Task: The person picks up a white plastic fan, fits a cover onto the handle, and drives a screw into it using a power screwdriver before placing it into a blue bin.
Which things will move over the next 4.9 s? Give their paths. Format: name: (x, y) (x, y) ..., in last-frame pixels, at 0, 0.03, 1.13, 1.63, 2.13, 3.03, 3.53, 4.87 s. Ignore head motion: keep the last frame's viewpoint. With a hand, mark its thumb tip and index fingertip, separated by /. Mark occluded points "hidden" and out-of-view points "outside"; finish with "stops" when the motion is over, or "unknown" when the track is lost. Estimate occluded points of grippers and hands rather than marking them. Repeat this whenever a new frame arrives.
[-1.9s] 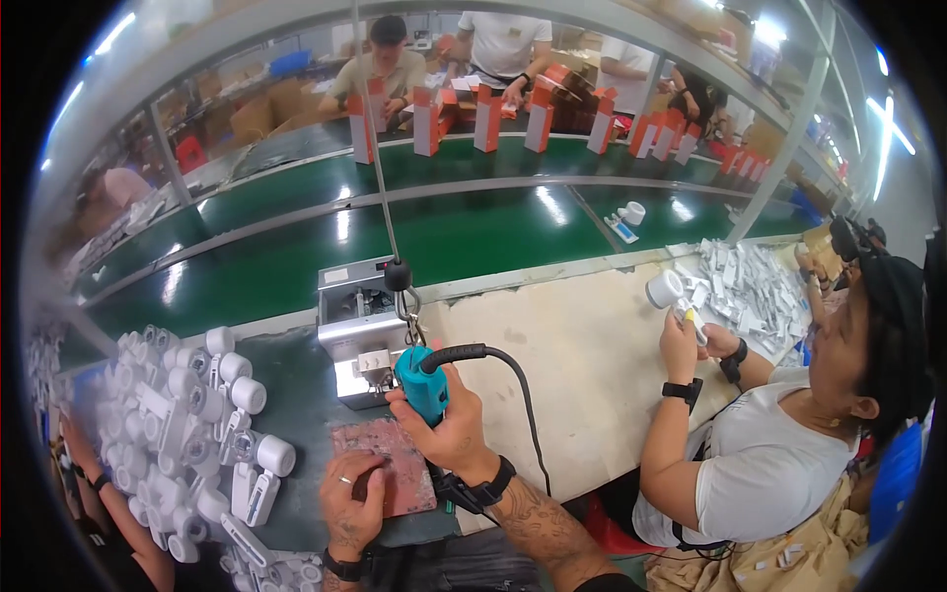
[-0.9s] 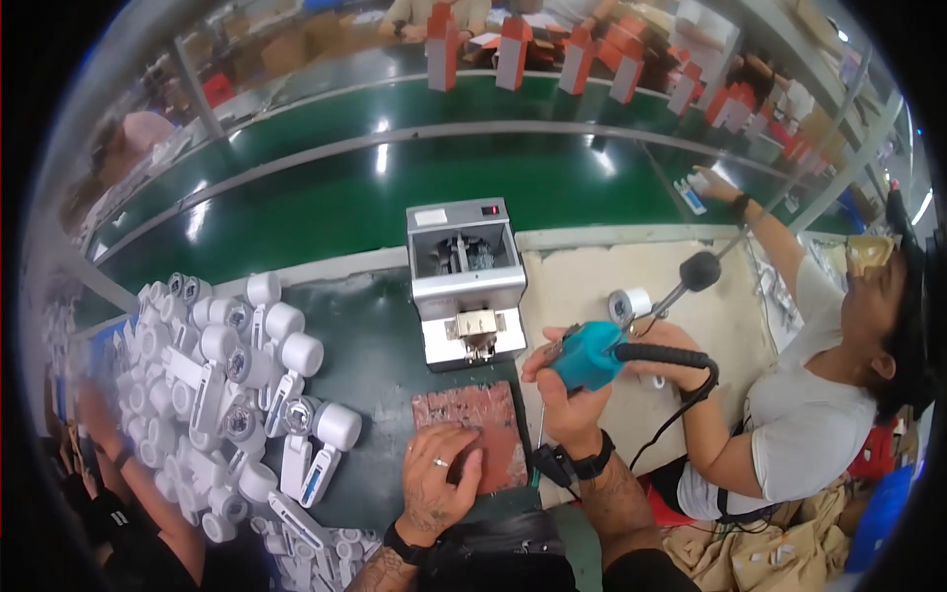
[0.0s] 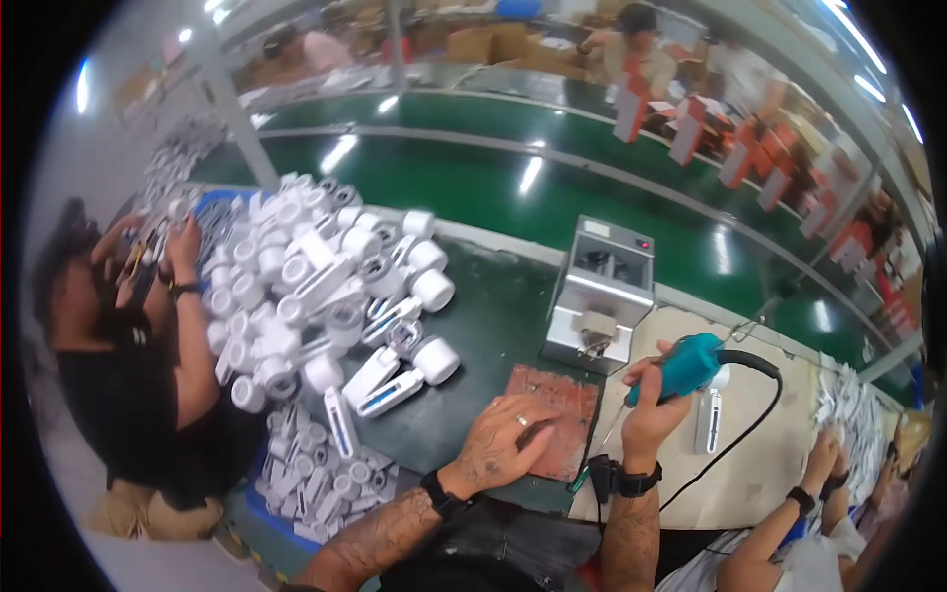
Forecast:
teal power screwdriver: (682, 369) (680, 368) (770, 444) (736, 432) (679, 366) (645, 280) (657, 346) (702, 387)
white handheld fan: (713, 403) (713, 403) (694, 392) (609, 433) (592, 435) (579, 427) (589, 426) (543, 420)
left hand: (545, 427)/(550, 412) (545, 428)/(550, 413) (703, 409)/(692, 387) (603, 442)/(613, 418) (578, 439)/(579, 418) (574, 435)/(577, 400) (571, 431)/(582, 391) (552, 449)/(559, 426)
right hand: (647, 364)/(657, 343) (646, 362)/(655, 341) (718, 456)/(728, 431) (698, 467)/(677, 430) (696, 414)/(657, 377) (631, 290)/(617, 287) (650, 373)/(630, 352) (669, 408)/(700, 385)

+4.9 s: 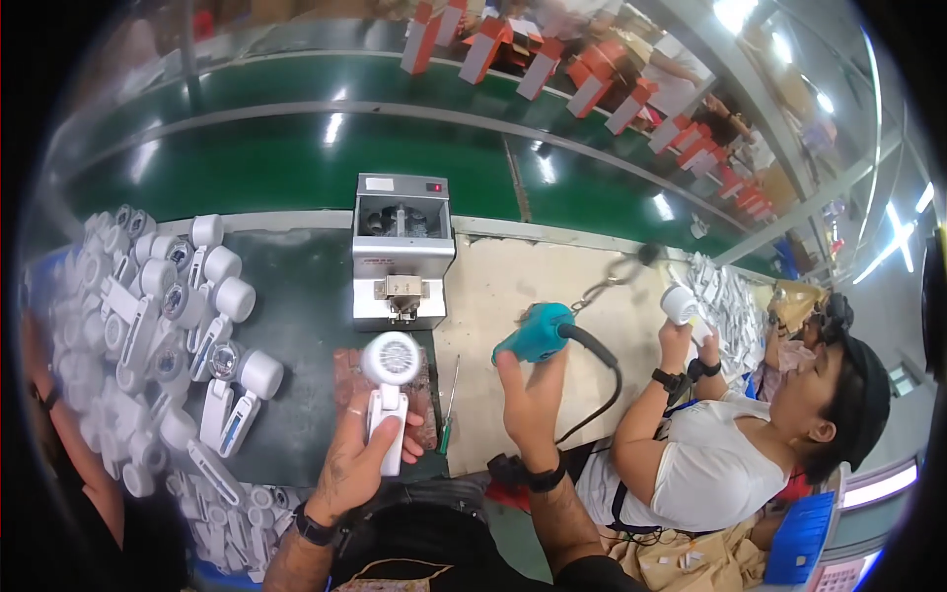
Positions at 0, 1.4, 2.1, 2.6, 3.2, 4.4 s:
teal power screwdriver: (536, 334) (473, 339) stops
white handheld fan: (389, 395) (413, 434) (414, 434) (411, 435) (415, 437) (377, 443)
white handle cover: (386, 432) (451, 480) (467, 498) (461, 467) (475, 476) (414, 467)
left hand: (406, 428)/(404, 401) (398, 445)/(431, 420) (435, 461)/(432, 420) (429, 461)/(430, 419) (437, 468)/(431, 420) (400, 455)/(401, 419)
right hand: (509, 354)/(538, 322) (443, 478)/(443, 452) (445, 485)/(453, 471) (440, 468)/(450, 439) (456, 494)/(473, 448) (420, 495)/(438, 449)

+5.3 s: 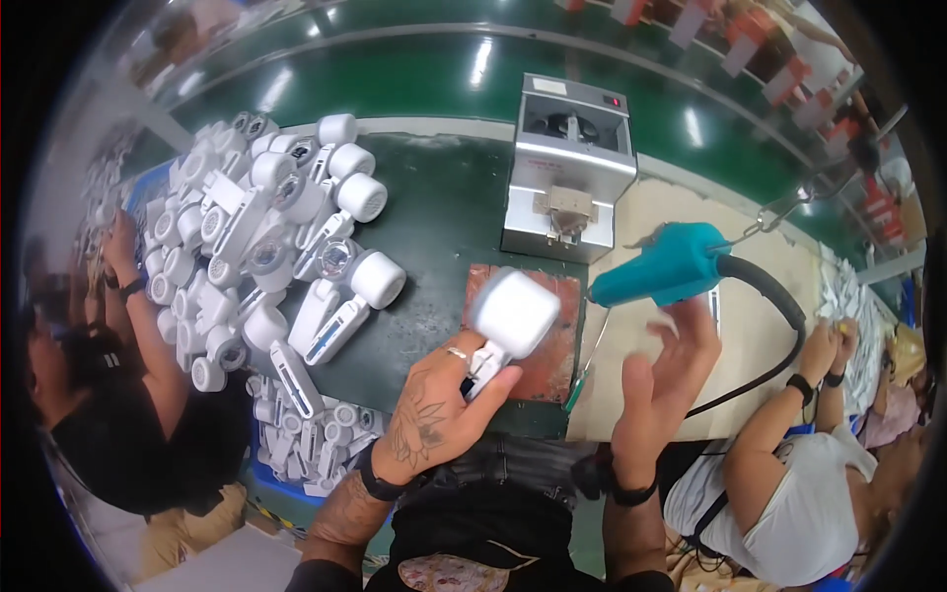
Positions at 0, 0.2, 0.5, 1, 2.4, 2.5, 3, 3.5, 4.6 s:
teal power screwdriver: (666, 266) (661, 259) (699, 319) (737, 401) (694, 297) (678, 298) (695, 240) (637, 169) (672, 334)
white handheld fan: (494, 349) (487, 343) (552, 351) (571, 362) (583, 347) (569, 350) (581, 343) (567, 338) (568, 340)
white handle cover: (476, 379) (464, 369) (530, 366) hidden (563, 348) (549, 350) (559, 344) (545, 343) (546, 343)
left hand: (501, 376)/(494, 346) (492, 370)/(478, 333) (538, 374)/(534, 336) (556, 376)/(558, 341) (565, 363)/(567, 313) (558, 364)/(562, 314) (562, 358)/(558, 310) (550, 354)/(554, 318) (555, 360)/(564, 321)
right hand: (627, 358)/(681, 301) (616, 275)/(655, 224) (691, 321)/(666, 275) (759, 434)/(699, 346) (657, 311)/(623, 275) (629, 307)/(608, 286) (648, 241)/(618, 216) (601, 167)/(585, 175) (646, 364)/(625, 328)

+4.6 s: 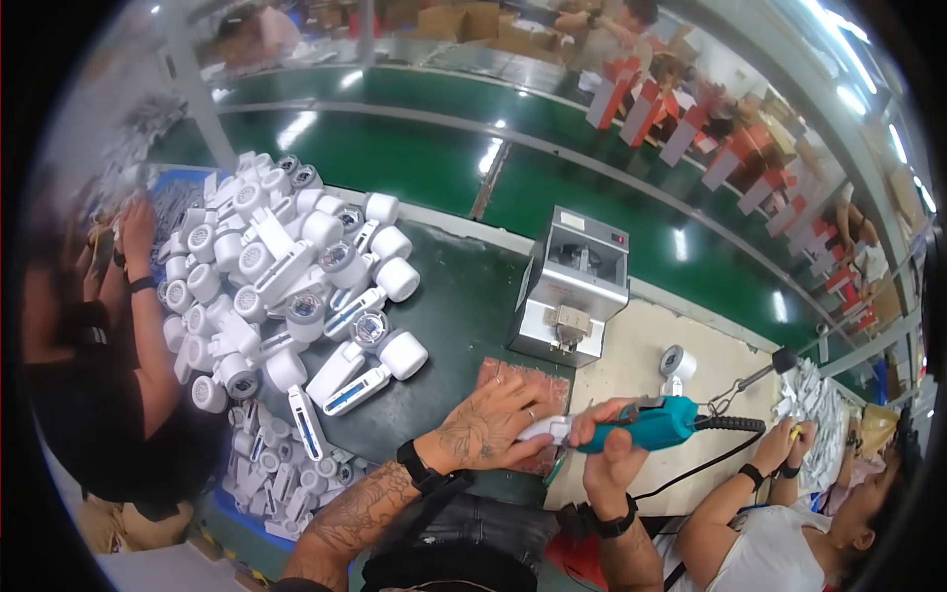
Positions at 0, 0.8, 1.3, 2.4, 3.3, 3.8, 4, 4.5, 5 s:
teal power screwdriver: (642, 426) (651, 508) (650, 512) (707, 432) (663, 363) (648, 369) (648, 370) (641, 298) (661, 392)
white handheld fan: (553, 429) (283, 216) stops
white handle cover: (536, 429) (282, 225) stops
white handheld fan: (675, 377) (675, 377) (675, 377) (564, 417) (560, 411) stops
left hand: (545, 442)/(556, 412) (306, 293)/(276, 265) (537, 417)/(543, 389) (554, 418)/(549, 403) (552, 426)/(553, 388) (551, 429)/(557, 387) (551, 427)/(554, 386) (549, 428)/(556, 387) (549, 418)/(556, 387)
right hand: (622, 444)/(607, 420) (638, 540)/(615, 485) (622, 534)/(605, 487) (710, 449)/(670, 411) (634, 361)/(616, 343) (616, 368)/(605, 363) (613, 365)/(604, 364) (612, 284)/(601, 286) (636, 394)/(618, 369)

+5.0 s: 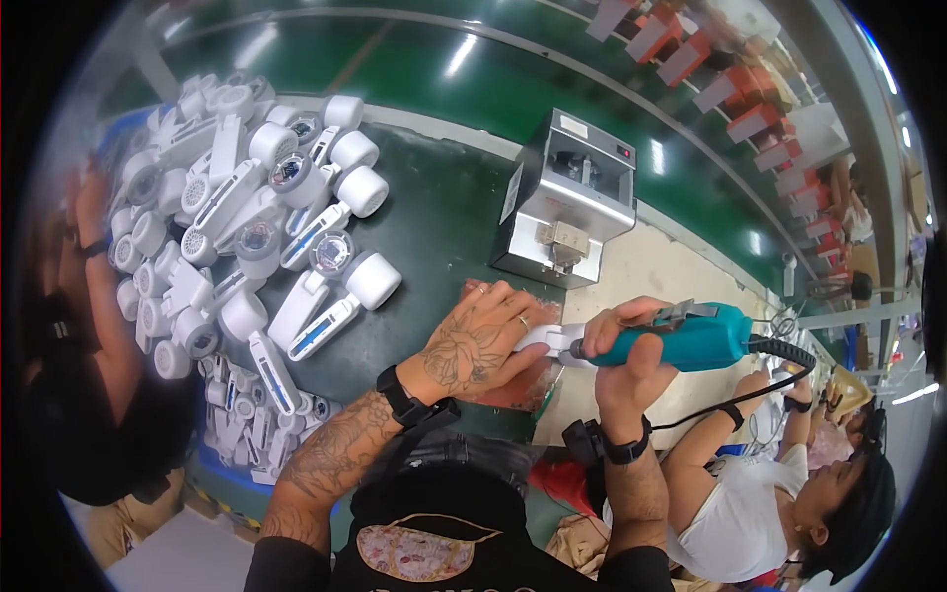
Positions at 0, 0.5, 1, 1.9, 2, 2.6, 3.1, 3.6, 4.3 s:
teal power screwdriver: (676, 339) (657, 347) (661, 338) (638, 416) (650, 413) (684, 277) (664, 313) (684, 318) (690, 310)
white handheld fan: (552, 339) (550, 340) (552, 349) (122, 178) (122, 178) hidden hidden hidden hidden
left hand: (539, 349)/(547, 314) (535, 352)/(546, 317) (536, 356)/(543, 329) (138, 201)/(165, 177) (155, 213)/(185, 189) (423, 416)/(424, 398) (421, 411)/(425, 394) (408, 411)/(412, 391) (440, 430)/(438, 404)
right hand: (652, 343)/(625, 305) (626, 352)/(610, 326) (636, 338)/(618, 324) (648, 426)/(625, 383) (649, 423)/(626, 380) (672, 256)/(656, 248) (642, 290)/(647, 279) (663, 294)/(673, 283) (669, 291)/(670, 276)

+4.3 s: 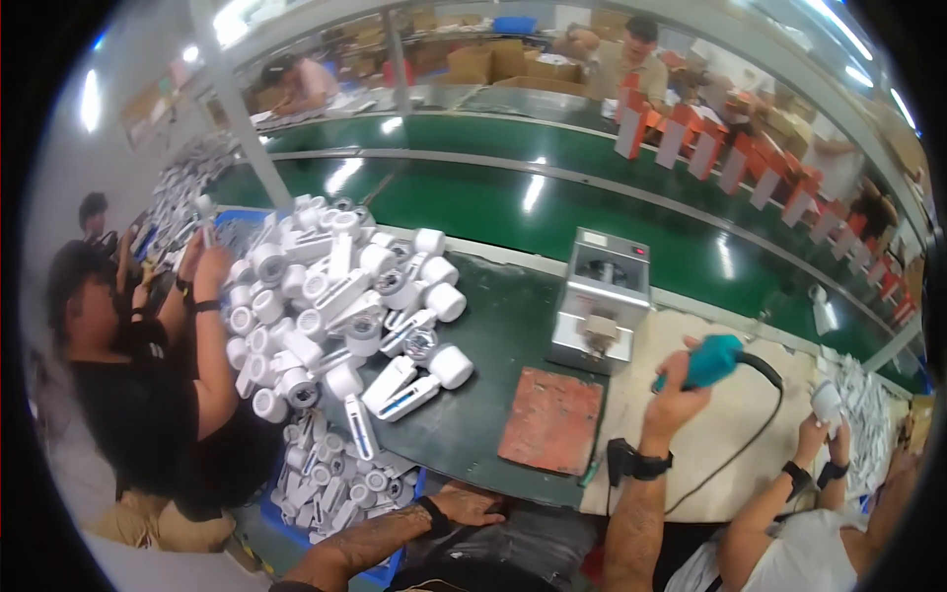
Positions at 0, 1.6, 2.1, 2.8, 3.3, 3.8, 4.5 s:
teal power screwdriver: (704, 364) (685, 382) (734, 503) (704, 507) (695, 441) (677, 333) (658, 335)
white handheld fan: (827, 407) hidden (688, 363) (696, 367) (607, 436) (598, 434) (600, 437)
left hand: (498, 516)/(499, 496) (510, 550)/(514, 531) (698, 385)/(681, 382) (705, 381)/(687, 369) (590, 440)/(595, 419) (577, 433)/(578, 403) (572, 436)/(575, 401)
right hand: (680, 351)/(684, 340) (668, 380)/(668, 353) (718, 512)/(714, 470) (686, 516)/(686, 473) (677, 452)/(668, 420) (671, 333)/(641, 313) (630, 336)/(618, 327)

